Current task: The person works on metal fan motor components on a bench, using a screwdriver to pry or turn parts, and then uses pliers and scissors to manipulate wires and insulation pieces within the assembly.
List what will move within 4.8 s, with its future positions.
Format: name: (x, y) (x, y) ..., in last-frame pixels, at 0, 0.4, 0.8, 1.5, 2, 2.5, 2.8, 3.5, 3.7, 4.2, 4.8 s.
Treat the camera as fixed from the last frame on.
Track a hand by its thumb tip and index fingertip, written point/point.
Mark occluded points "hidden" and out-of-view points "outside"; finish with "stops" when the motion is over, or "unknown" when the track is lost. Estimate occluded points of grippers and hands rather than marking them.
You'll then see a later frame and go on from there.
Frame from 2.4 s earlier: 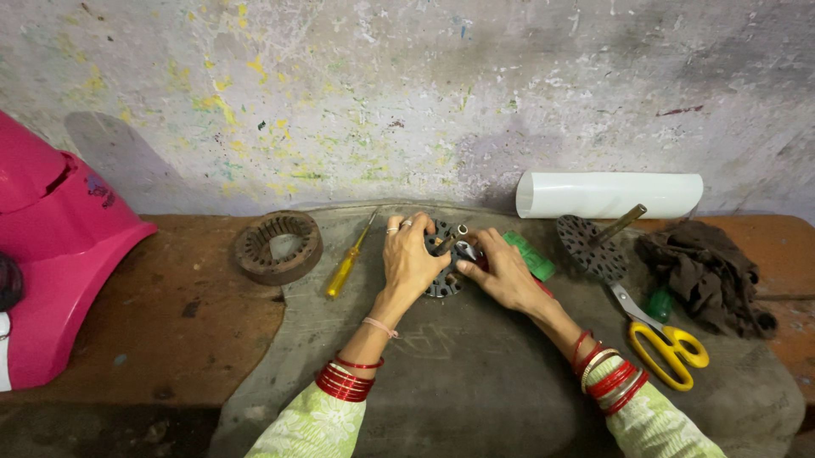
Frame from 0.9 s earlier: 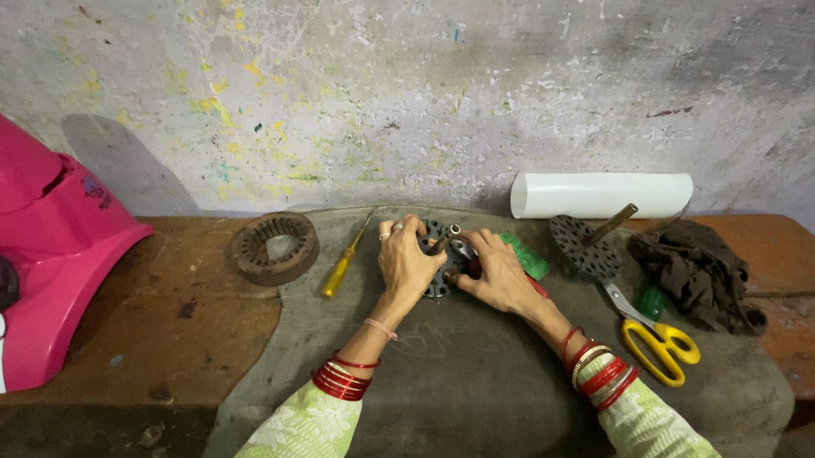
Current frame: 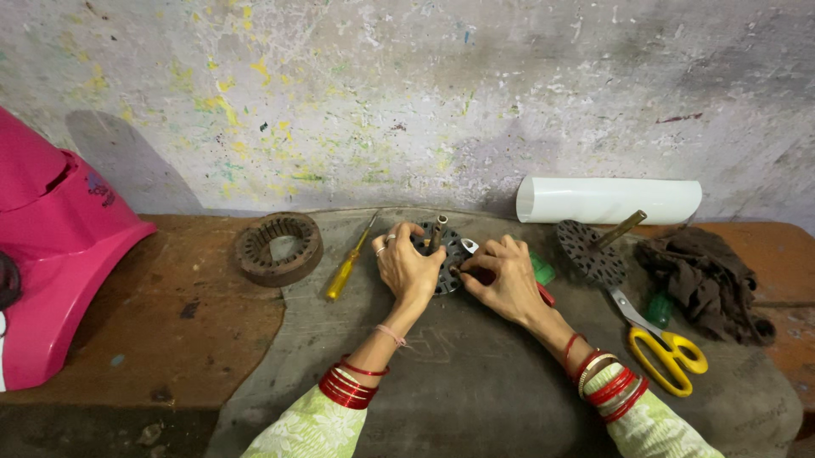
right hand: (465, 280)/(466, 268) (463, 282)/(460, 271) (466, 285)/(455, 275) (464, 275)/(457, 251) (459, 276)/(458, 266) (465, 271)/(467, 264) (478, 250)/(479, 250) (455, 279)/(465, 268) (458, 275)/(466, 266) (468, 262)/(471, 258) (489, 298)/(503, 238)

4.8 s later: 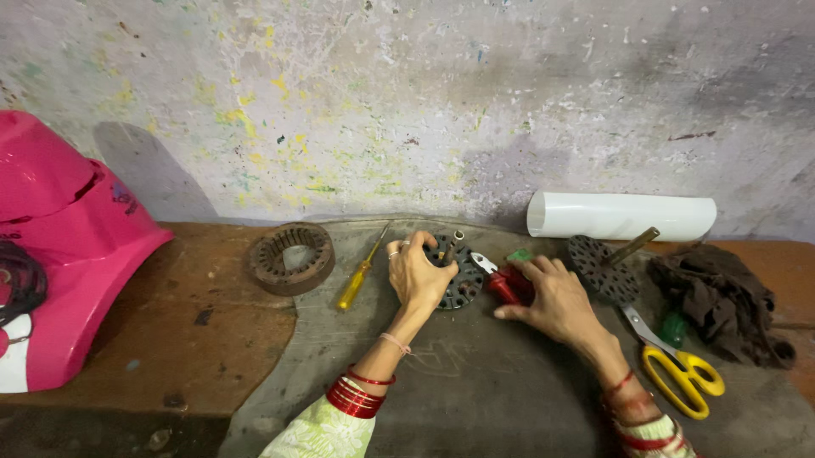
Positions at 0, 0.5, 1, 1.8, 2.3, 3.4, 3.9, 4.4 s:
red-handled pliers: (506, 285) (530, 277) (525, 277) (520, 272) (519, 275) (513, 279) (511, 278) (518, 275)
right hand: (499, 315)/(513, 255) (541, 302)/(544, 265) (547, 285)/(535, 256) (533, 281)/(512, 243) (526, 284)/(508, 246) (531, 274)/(523, 257) (531, 275)/(520, 255) (537, 270)/(525, 250)

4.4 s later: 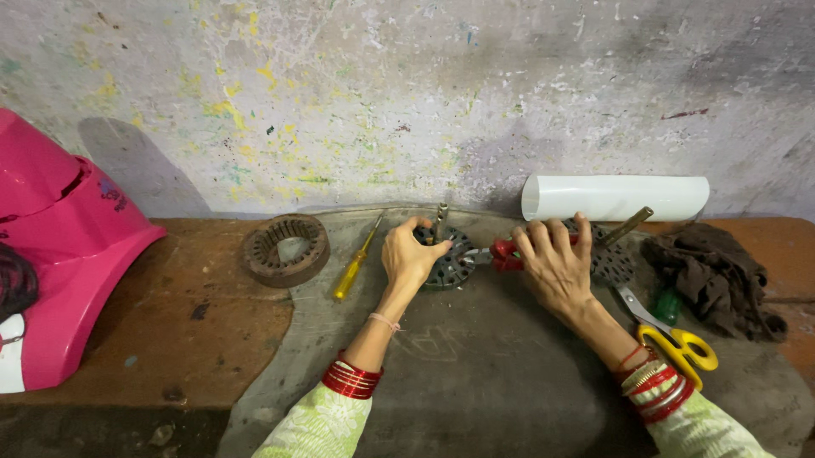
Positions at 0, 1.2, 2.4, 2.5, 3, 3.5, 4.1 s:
red-handled pliers: (512, 254) (515, 269) (515, 255) (514, 256) (512, 269) (510, 291) (510, 291)
yellow-handled scissors: (661, 332) (661, 332) (661, 332) (661, 332) (661, 332) (661, 332) (647, 317)
left hand: (448, 244)/(427, 229) (449, 246)/(429, 233) (446, 248)/(429, 234) (446, 247)/(428, 234) (447, 247)/(429, 235) (450, 252)/(435, 240) (454, 252)/(440, 239)
right hand: (531, 249)/(519, 230) (540, 285)/(528, 256) (536, 259)/(527, 226) (531, 260)/(524, 226) (527, 285)/(526, 249) (551, 278)/(552, 266) (633, 312)/(640, 304)

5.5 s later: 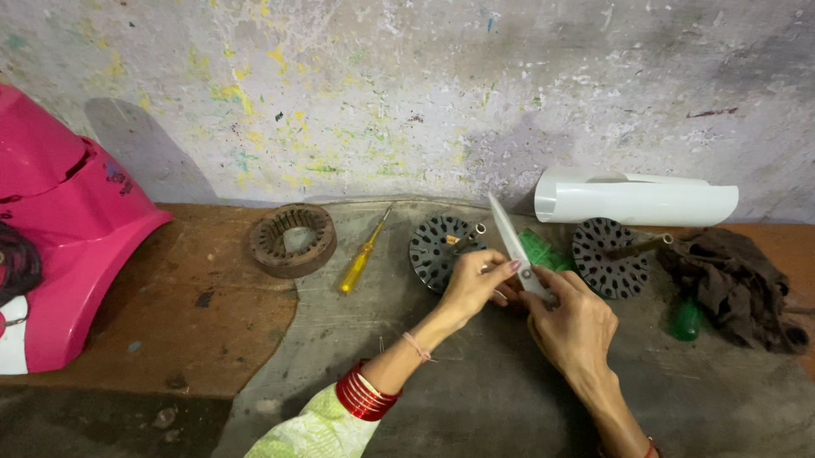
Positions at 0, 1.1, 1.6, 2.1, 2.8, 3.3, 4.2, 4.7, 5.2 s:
yellow-handled scissors: (536, 284) (532, 295) (565, 273) (587, 299) (582, 307) (579, 314) (563, 330) (573, 323) (564, 330)
left hand: (516, 264)/(516, 269) (511, 257)/(514, 259) (478, 243)/(468, 248) (467, 263)/(448, 206) (462, 261)/(456, 223) (459, 259)/(453, 223) (466, 293)/(453, 215) stops
right hand: (525, 298)/(536, 272) (579, 306)/(532, 316) (567, 306)/(567, 306) (619, 325)/(618, 332) (618, 325)/(628, 343) (617, 323)/(617, 350) (598, 333)/(595, 366) (577, 359)/(601, 352) (573, 353)/(594, 371)

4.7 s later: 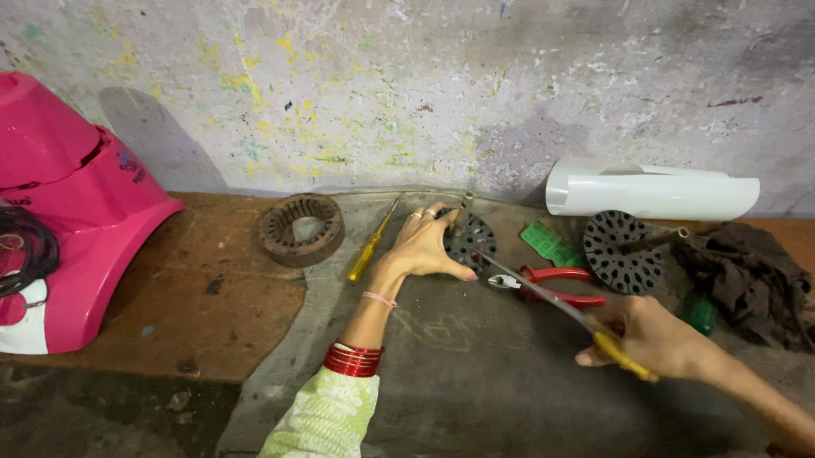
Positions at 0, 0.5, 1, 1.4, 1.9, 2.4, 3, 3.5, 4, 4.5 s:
yellow-handled scissors: (579, 317) (566, 323) (559, 325) (561, 311) (555, 310) (600, 292) (571, 262) (556, 253) stops
left hand: (467, 281)/(455, 212) (466, 282)/(456, 209) (467, 281)/(459, 211) (468, 279)/(461, 211) (466, 280)/(459, 215) (466, 279)/(455, 213) (472, 276)/(457, 210) (482, 256)/(466, 213) (476, 243)/(461, 206) (467, 228)/(452, 211)
right hand: (583, 353)/(609, 347) (578, 347)/(600, 365) (592, 322)/(589, 359) (563, 352)/(594, 341) (557, 350)/(590, 330) (634, 331)/(635, 313) (583, 289)/(601, 264) (493, 241)/(497, 234) (503, 253)/(501, 243) (542, 304)/(526, 269)

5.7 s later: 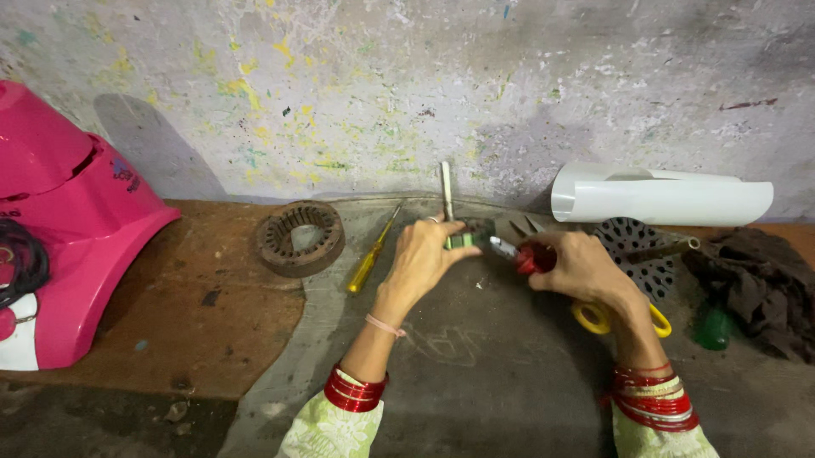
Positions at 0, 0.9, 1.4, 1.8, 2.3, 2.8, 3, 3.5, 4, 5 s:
dark slotted fan stator with shaft: (458, 237) (463, 239) (444, 229) stops
red-handled pliers: (532, 258) (550, 221) (489, 253) (483, 247) (478, 240) (475, 243) stops
left hand: (475, 254)/(459, 225) (454, 202)/(440, 191) (439, 197)/(436, 197) (429, 188)/(426, 186) (431, 190)/(433, 186) (433, 192)/(436, 188) stops
right hand: (537, 284)/(530, 243) (536, 250)/(521, 220) (484, 265)/(492, 279) (478, 255)/(486, 268) (473, 248)/(476, 256) (474, 268)/(479, 268) (480, 273)/(465, 265) (476, 273)/(469, 266) (464, 259)/(477, 284) (463, 255)/(469, 274)

